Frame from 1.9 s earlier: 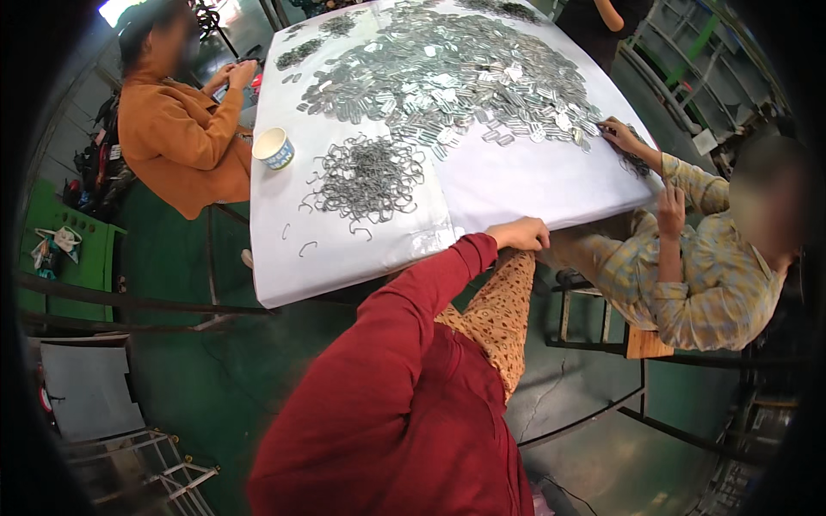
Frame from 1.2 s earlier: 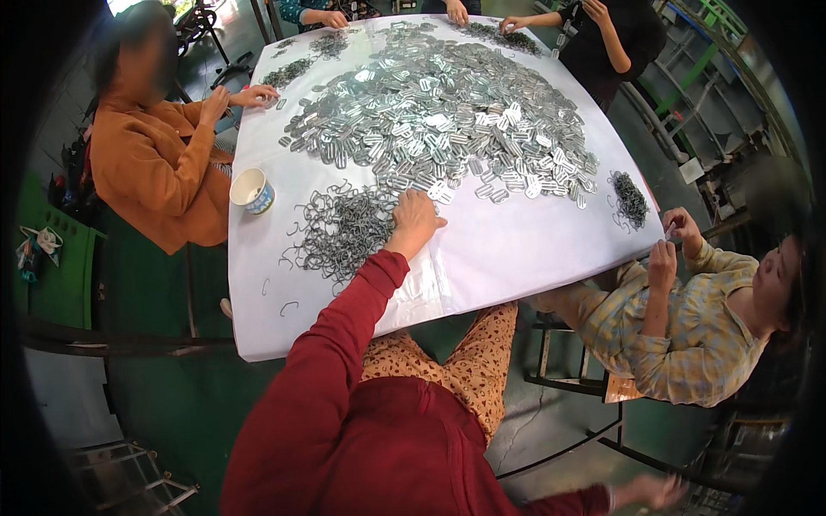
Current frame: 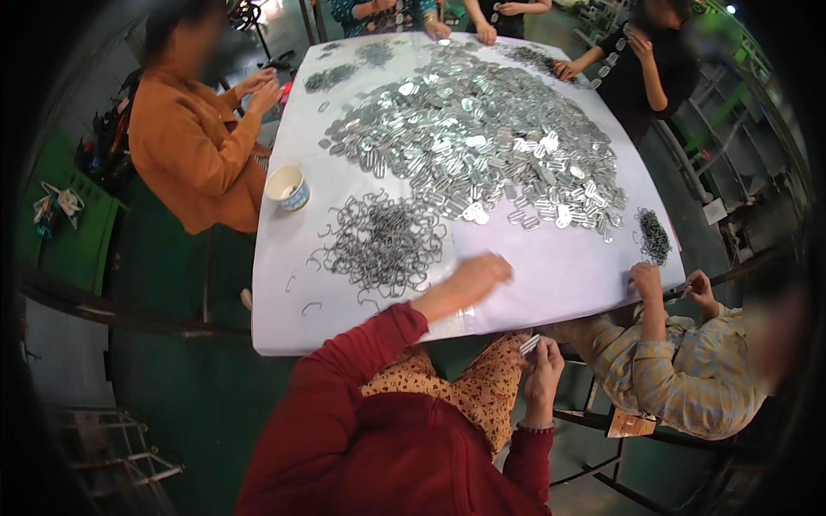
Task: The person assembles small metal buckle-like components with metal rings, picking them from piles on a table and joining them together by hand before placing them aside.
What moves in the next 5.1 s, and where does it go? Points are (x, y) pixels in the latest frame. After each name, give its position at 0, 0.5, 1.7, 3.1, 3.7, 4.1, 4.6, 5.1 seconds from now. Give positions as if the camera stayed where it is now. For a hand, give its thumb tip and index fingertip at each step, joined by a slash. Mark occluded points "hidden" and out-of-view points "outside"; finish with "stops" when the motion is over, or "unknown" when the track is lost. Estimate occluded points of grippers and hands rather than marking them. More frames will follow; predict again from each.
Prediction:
silver slotted buckle: (529, 344) (548, 365) (525, 306) (543, 324) (545, 345) (544, 347) (555, 344) (540, 355)
open wire ring: hidden hidden (522, 288) (523, 329) (523, 348) (523, 351) (526, 349) (516, 359)
left hand: (500, 277)/(506, 276) (433, 225)/(436, 223) (518, 297)/(515, 292) (482, 260)/(484, 235) (441, 223)/(440, 217) (352, 216)/(351, 212) (307, 303)/(306, 299) (377, 293)/(374, 290)
right hand: (543, 338)/(533, 340) (550, 371)/(554, 357) (533, 306)/(540, 278) (547, 332)/(556, 320) (547, 355)/(556, 344) (549, 358)/(557, 346) (559, 353)/(565, 342) (545, 363)/(553, 351)

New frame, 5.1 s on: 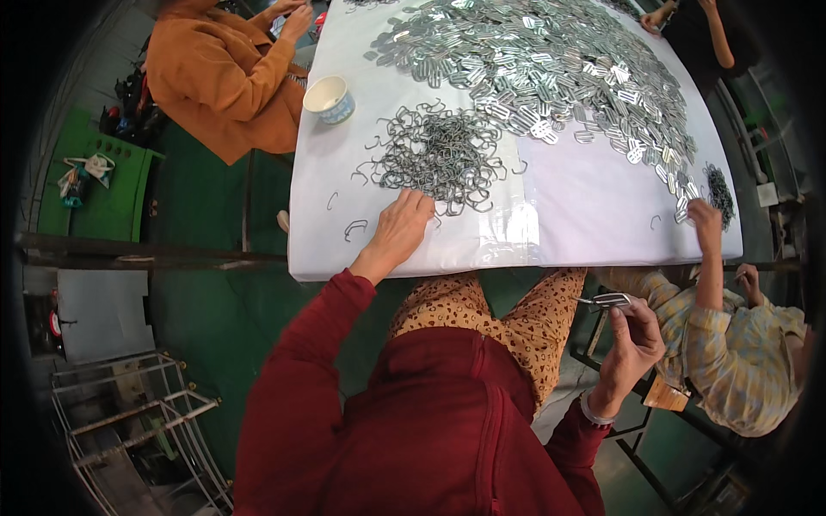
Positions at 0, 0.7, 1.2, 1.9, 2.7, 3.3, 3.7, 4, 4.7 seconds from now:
silver slotted buckle: (610, 301) (596, 314) (598, 312) (602, 300) hidden hidden hidden hidden hidden
silver slotted buckle: hidden hidden hidden hidden hidden (598, 188) (625, 295) (627, 295) (602, 295)
open wire ring: (585, 302) (571, 317) (575, 314) hidden hidden hidden hidden hidden hidden
open wire ring: (521, 168) (521, 168) (521, 168) (521, 168) (521, 168) (521, 168) (521, 168) (521, 168) (541, 180)
left hand: (431, 212)/(428, 209) (363, 213)/(361, 205) (407, 207)/(404, 207) (596, 304)/(604, 292) (595, 295)/(598, 285) (588, 309)/(595, 299) (604, 312)/(606, 301) (598, 313)/(604, 297) (532, 180)/(530, 176)
right hand: (615, 311)/(626, 299) (596, 325)/(609, 312) (598, 320)/(608, 307) (593, 308)/(603, 294) (616, 200)/(618, 180) (604, 192)/(603, 182) (625, 305)/(635, 293) (624, 308)/(637, 296) (607, 307)/(616, 299)

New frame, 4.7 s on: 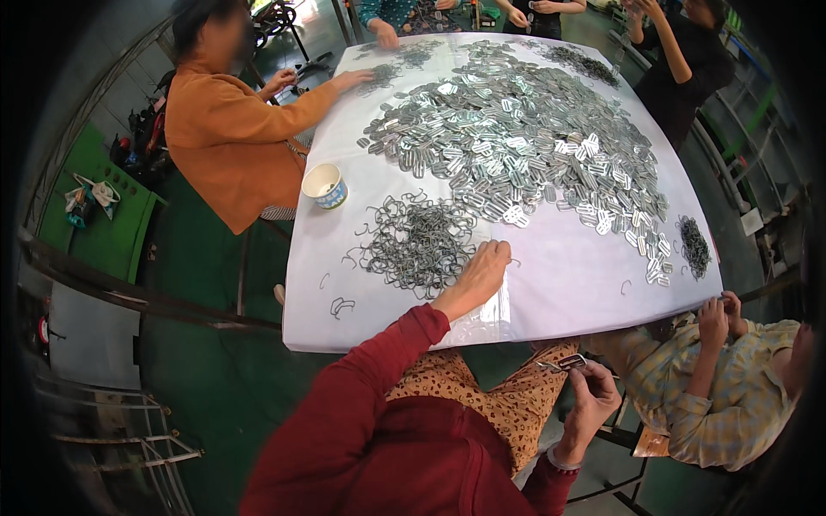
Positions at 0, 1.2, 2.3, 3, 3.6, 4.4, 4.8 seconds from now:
silver slotted buckle: (570, 362) hidden (530, 334) hidden hidden hidden hidden
silver slotted buckle: hidden hidden (555, 279) (581, 320) (581, 354) (566, 370) (564, 364)
left hand: (506, 262)/(504, 259) (551, 373)/(550, 364) (531, 319)/(531, 316) (533, 281)/(539, 262) (420, 227)/(427, 217) (464, 242)/(461, 239) (461, 215)/(458, 214)
right hand: (575, 372)/(584, 364) (548, 252)/(548, 228) (558, 288)/(561, 274) (580, 341)/(585, 324) (578, 364)/(588, 353) (567, 379)/(576, 370) (565, 374)/(574, 365)

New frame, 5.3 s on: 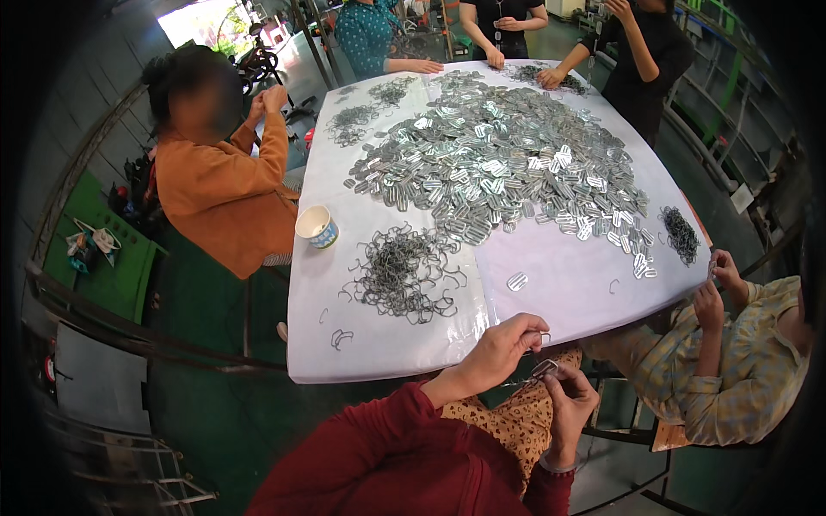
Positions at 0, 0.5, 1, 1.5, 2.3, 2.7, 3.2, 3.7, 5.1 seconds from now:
silver slotted buckle: (518, 281) (518, 281) (518, 281) (515, 283) (557, 342) (550, 353) (541, 356) (539, 352) hidden
open wire ring: (545, 337) (553, 358) hidden hidden hidden hidden hidden hidden hidden
left hand: (534, 333)/(539, 326) (540, 359)/(546, 358) (542, 361)/(547, 358) (530, 377)/(535, 371) (540, 355)/(539, 345) (475, 292)/(474, 280) (446, 254)/(447, 249) (526, 344)/(529, 337) (540, 402)/(543, 395)
right hand: (547, 377)/(554, 367) (549, 370)/(557, 359) (543, 372)/(557, 351) (527, 292)/(519, 275) (555, 353)/(562, 342) (549, 361)/(555, 350) (543, 364)/(548, 354) (541, 360)/(550, 347) outside

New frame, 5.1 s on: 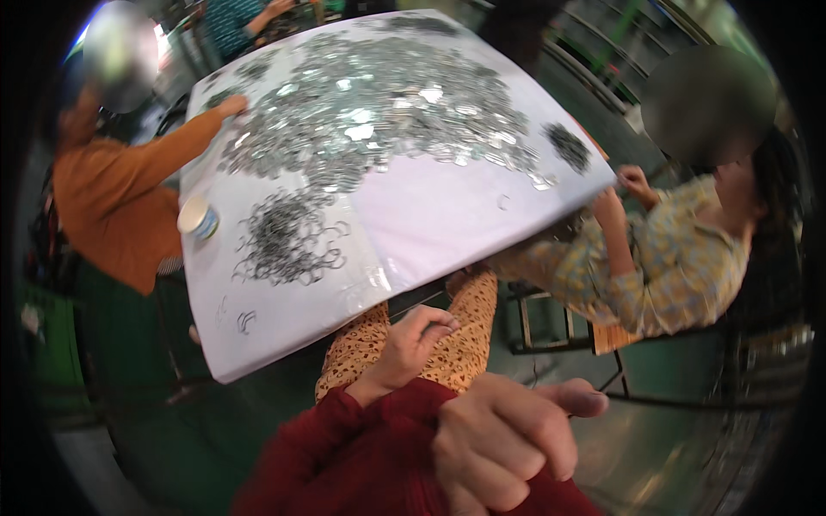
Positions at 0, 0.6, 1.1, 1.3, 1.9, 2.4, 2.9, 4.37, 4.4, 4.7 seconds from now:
silver slotted buckle: hidden hidden hidden (363, 178) (456, 264) (448, 278) (449, 288) hidden hidden hidden
left hand: (448, 328)/(449, 320) (437, 315)/(434, 306) (431, 329)/(429, 318) (429, 323)/(426, 311) (445, 287)/(440, 277) (408, 279)/(403, 261) (328, 252)/(323, 250) (432, 294)/(432, 282) (432, 295)/(432, 283) (429, 307)/(428, 297)
right hand: (619, 416)/(585, 476) (453, 200)/(419, 212) (357, 190)/(348, 183) (371, 195)/(362, 185) (463, 275)/(464, 256) (458, 281)/(461, 268) (454, 293)/(457, 280) (451, 216)/(450, 203) (438, 206)/(436, 194) (368, 184)/(366, 174)

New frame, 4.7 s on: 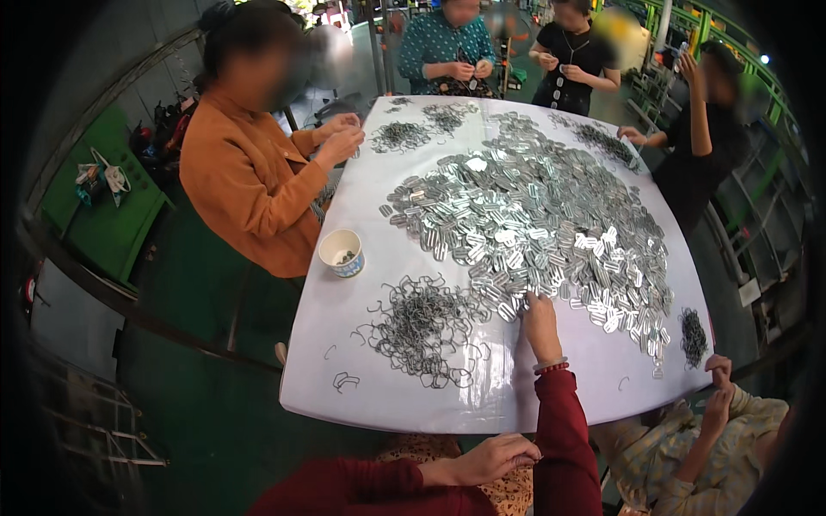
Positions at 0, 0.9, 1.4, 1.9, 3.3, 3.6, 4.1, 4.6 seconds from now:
silver slotted buckle: hidden (567, 447) (555, 451) (548, 450) hidden hidden hidden hidden
left hand: (530, 463)/(535, 454) (550, 458)/(549, 441) (495, 348)/(499, 342) (524, 370)/(525, 366) (529, 461)/(535, 453) (531, 461)/(536, 454) (531, 469)/(539, 463) (528, 470)/(536, 464)
right hand: (526, 311)/(529, 301) (569, 456)/(580, 445) (561, 458)/(571, 449) (549, 459)/(559, 450) (527, 305)/(529, 287) (599, 340)/(587, 337) unknown

